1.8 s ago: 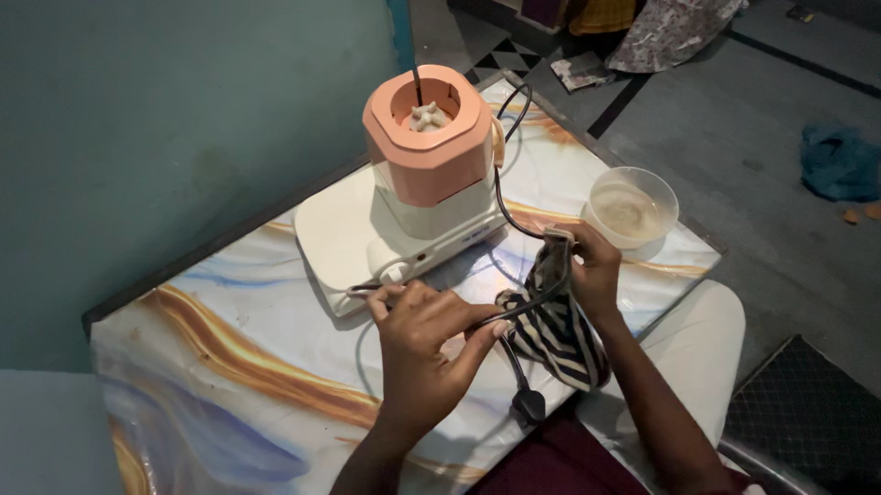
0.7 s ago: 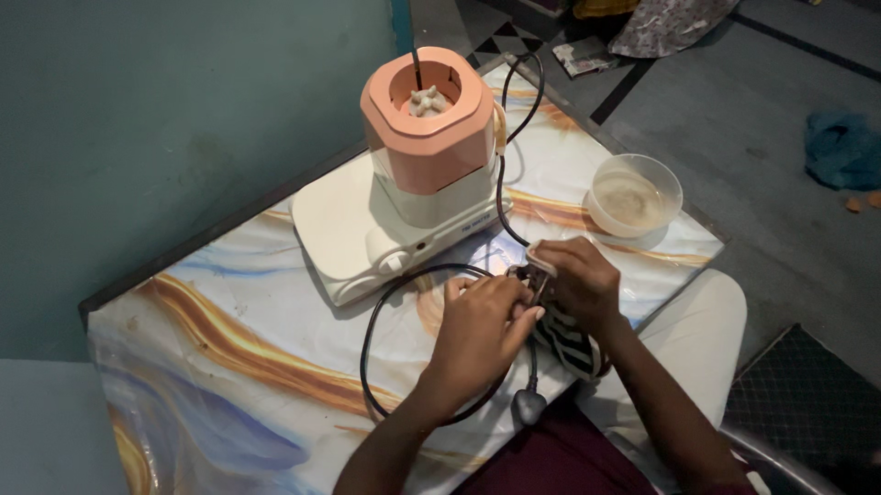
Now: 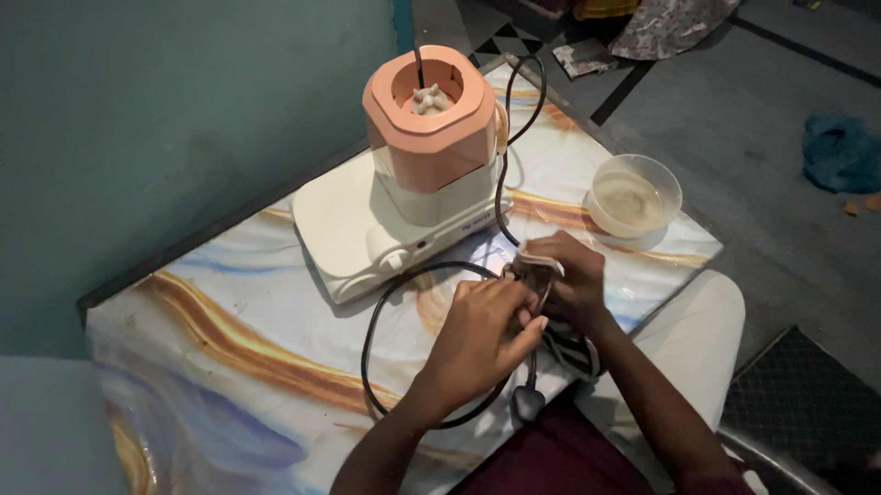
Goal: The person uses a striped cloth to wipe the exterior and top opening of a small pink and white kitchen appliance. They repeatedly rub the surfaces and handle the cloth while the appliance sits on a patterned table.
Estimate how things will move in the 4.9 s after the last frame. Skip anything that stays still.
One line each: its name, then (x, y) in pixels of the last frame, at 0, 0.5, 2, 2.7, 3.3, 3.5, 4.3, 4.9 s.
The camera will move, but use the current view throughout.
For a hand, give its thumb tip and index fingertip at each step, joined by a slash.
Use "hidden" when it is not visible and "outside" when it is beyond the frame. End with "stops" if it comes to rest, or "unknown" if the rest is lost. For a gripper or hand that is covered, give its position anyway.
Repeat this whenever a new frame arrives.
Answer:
striped cloth: (567, 330) (563, 323) (565, 311) (566, 321) (550, 279) (544, 285) (548, 280) (615, 250)
black power cord with plug: (501, 378) (515, 386) (560, 335) (536, 321) (532, 320) (525, 320) (491, 305) (514, 304)
left hand: (544, 328)/(529, 311) (553, 344)/(538, 331) (561, 327)/(538, 327) (550, 312)/(525, 313) (541, 355)/(514, 349) (534, 365)/(500, 357) (495, 340)/(481, 330) (521, 316)/(496, 264)
right hand: (528, 274)/(529, 252) (504, 240)/(502, 229) (531, 229)/(528, 217) (516, 239)/(509, 226) (538, 180)/(535, 168) (516, 190)/(518, 184) (551, 171)/(529, 179) (684, 94)/(637, 114)

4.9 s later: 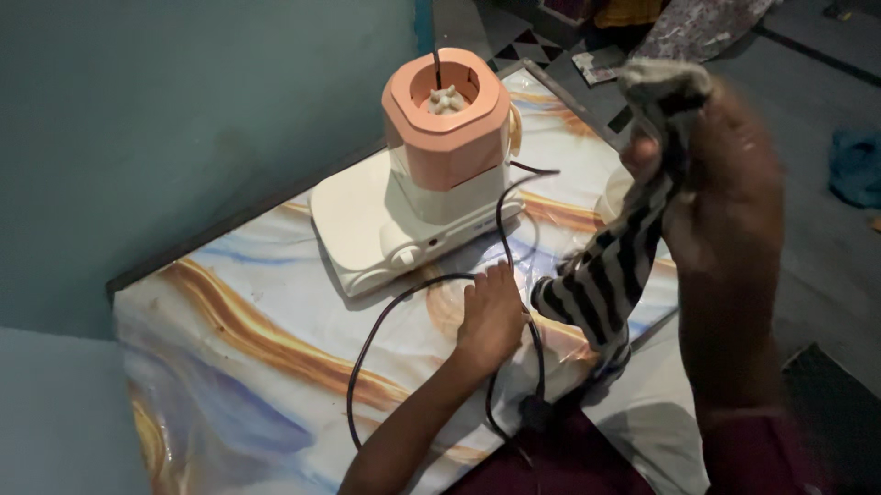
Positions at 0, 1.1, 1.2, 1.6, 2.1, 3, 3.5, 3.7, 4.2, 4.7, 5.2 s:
striped cloth: (619, 254) (483, 210) (483, 209) (480, 211) (476, 192) (501, 170) (493, 173) (487, 179) (498, 186) (498, 203) (535, 291)
black power cord with plug: (520, 305) (477, 271) stops
left hand: (527, 318)/(503, 265) (435, 157)/(398, 135) (445, 154)/(396, 128) (435, 136)/(425, 118) (454, 162)/(423, 121) (475, 166)/(419, 129) (472, 164)/(410, 128) (471, 165)/(410, 125) (466, 176)/(423, 126) (471, 186)/(416, 128) (498, 214)/(493, 184)
right hand: (692, 102)/(646, 121) (529, 80)/(538, 69) (526, 117)/(543, 121) (521, 221)/(528, 218) (496, 122)/(520, 81) (443, 99)/(431, 58) (474, 72)/(457, 45) (503, 85)/(503, 63) (510, 51)/(489, 53) (522, 126)/(505, 138) (498, 210)/(508, 176)

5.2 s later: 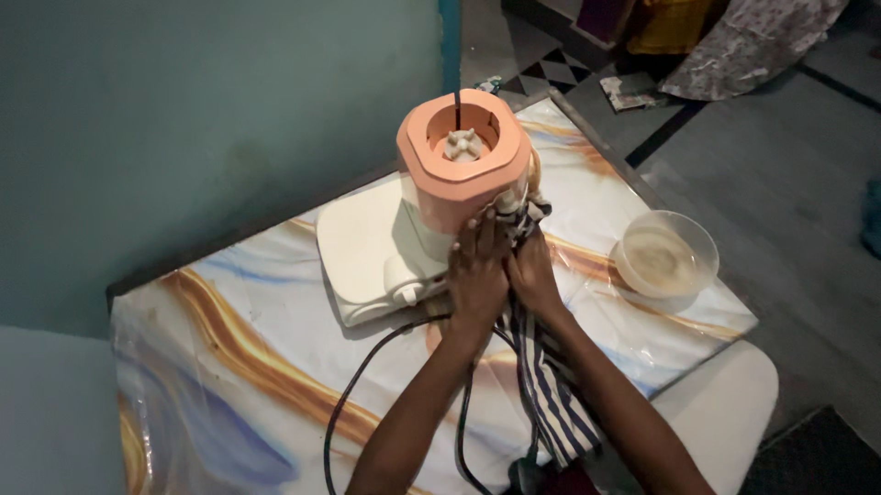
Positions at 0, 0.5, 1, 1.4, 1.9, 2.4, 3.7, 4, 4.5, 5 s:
striped cloth: (534, 337) (540, 366) (539, 305) (494, 282) (545, 357) (558, 372) (546, 370) (547, 388) (536, 348) (425, 336)
left hand: (504, 254)/(501, 223) (505, 297)/(501, 264) (500, 296)/(493, 262) (444, 253)/(428, 247) (411, 251)/(393, 234) (447, 265)/(428, 224) (459, 265)/(442, 224) (451, 268)/(442, 229) (394, 258)/(392, 223) (360, 262)/(343, 233)
right hand: (504, 249)/(517, 215) (523, 275)/(528, 285) (588, 235)/(591, 225) (492, 188)/(517, 162) (439, 252)/(439, 232) (495, 293)/(482, 281) (500, 252)/(517, 222) (484, 264)/(521, 240) (438, 323)/(441, 281) (398, 240)/(398, 219)

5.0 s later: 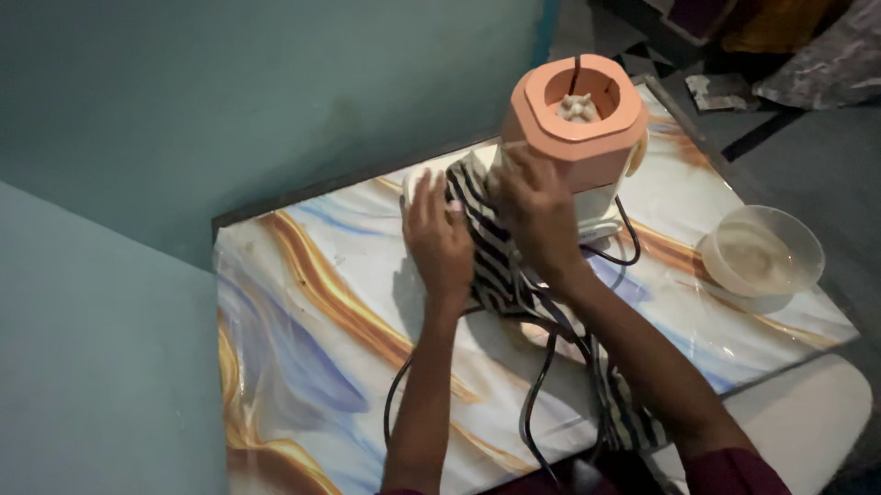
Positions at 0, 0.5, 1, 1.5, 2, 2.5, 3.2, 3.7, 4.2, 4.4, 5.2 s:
striped cloth: (509, 282) (523, 280) (531, 277) (538, 290) (541, 293) (552, 289) stops
left hand: (453, 207)/(439, 179) (490, 198)/(481, 164) (489, 219)/(467, 187) (484, 231)/(466, 196) (502, 213)/(492, 178) (520, 210)/(521, 170) (510, 192)/(485, 165) (478, 237)/(439, 217) (486, 231)/(455, 207) (494, 218)/(466, 190) (522, 180)/(512, 154)
right hand: (495, 187)/(497, 166) (530, 166)/(557, 117) (536, 170)/(560, 126) (533, 176)/(561, 145) (555, 174)/(595, 157) (566, 169)/(605, 145) (569, 167)/(607, 141) (569, 165)/(608, 143) (568, 173)/(606, 125) (569, 171)/(610, 124) (569, 180)/(607, 130)

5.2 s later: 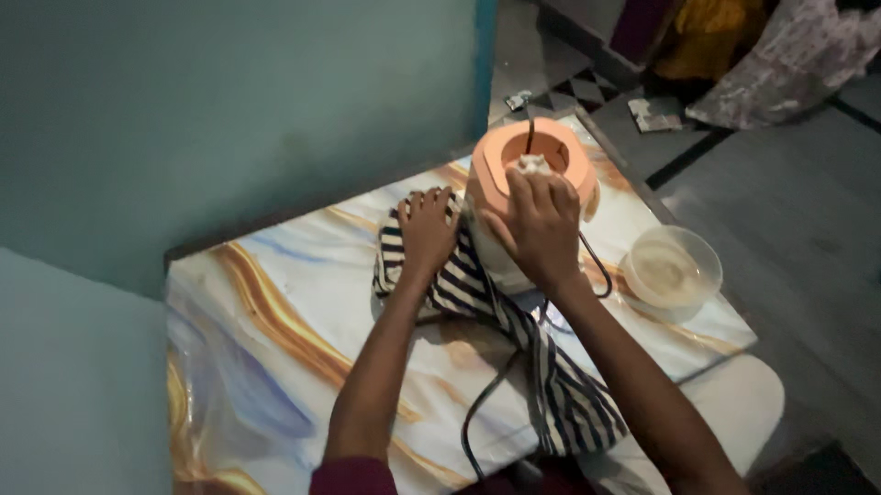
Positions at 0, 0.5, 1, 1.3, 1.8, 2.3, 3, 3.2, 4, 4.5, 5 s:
striped cloth: (493, 309) (494, 303) (493, 314) (491, 306) (494, 308) (501, 314) (580, 287) (571, 317) (558, 343) (575, 358) (562, 347)
left hand: (457, 211)/(447, 187) (459, 224)/(452, 189) (457, 252)/(451, 215) (456, 214)/(438, 196) (425, 242)/(379, 222) (435, 292)/(388, 281) (485, 223)/(481, 182) (451, 205)/(451, 176) (435, 236)/(431, 200) (453, 235)/(453, 195) (461, 236)/(457, 196)
right hand: (486, 215)/(513, 171) (491, 217)/(512, 174) (490, 220)/(512, 175) (491, 220)/(514, 177) (489, 217)/(512, 177) (488, 222)/(511, 177) (584, 157)/(589, 138) (478, 147)/(494, 107) (463, 248)/(460, 208) (504, 271)/(478, 253) (497, 204)/(495, 180)

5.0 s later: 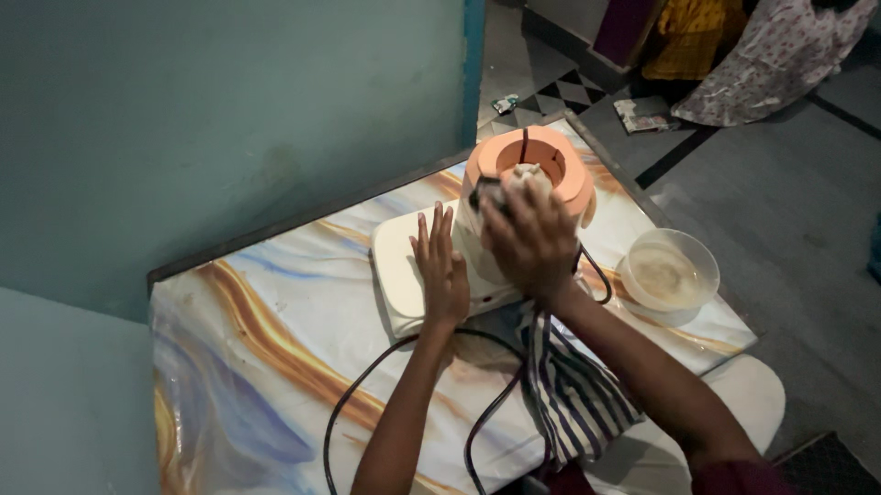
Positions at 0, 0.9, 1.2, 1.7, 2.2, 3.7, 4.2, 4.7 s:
striped cloth: (564, 364) (565, 352) (553, 386) (571, 351) (590, 314) (591, 328) (549, 355) (517, 374)
pink and white mixer base: (497, 241) (497, 241) (497, 241) (497, 241) (497, 241) (493, 241) (471, 237) (457, 240)
left hand: (456, 252)/(451, 210) (484, 262)/(459, 212) (537, 230)/(523, 186) (542, 224)/(531, 190) (545, 229)/(533, 199) (562, 198)/(534, 188) (499, 191)/(489, 192) (503, 218)/(498, 200)
right hand: (492, 217)/(490, 194) (557, 197)/(568, 163) (528, 284)/(567, 253) (573, 195)/(575, 155) (549, 114)/(539, 111) (621, 220)/(619, 207) (547, 236)/(559, 218) (551, 275)/(563, 255)

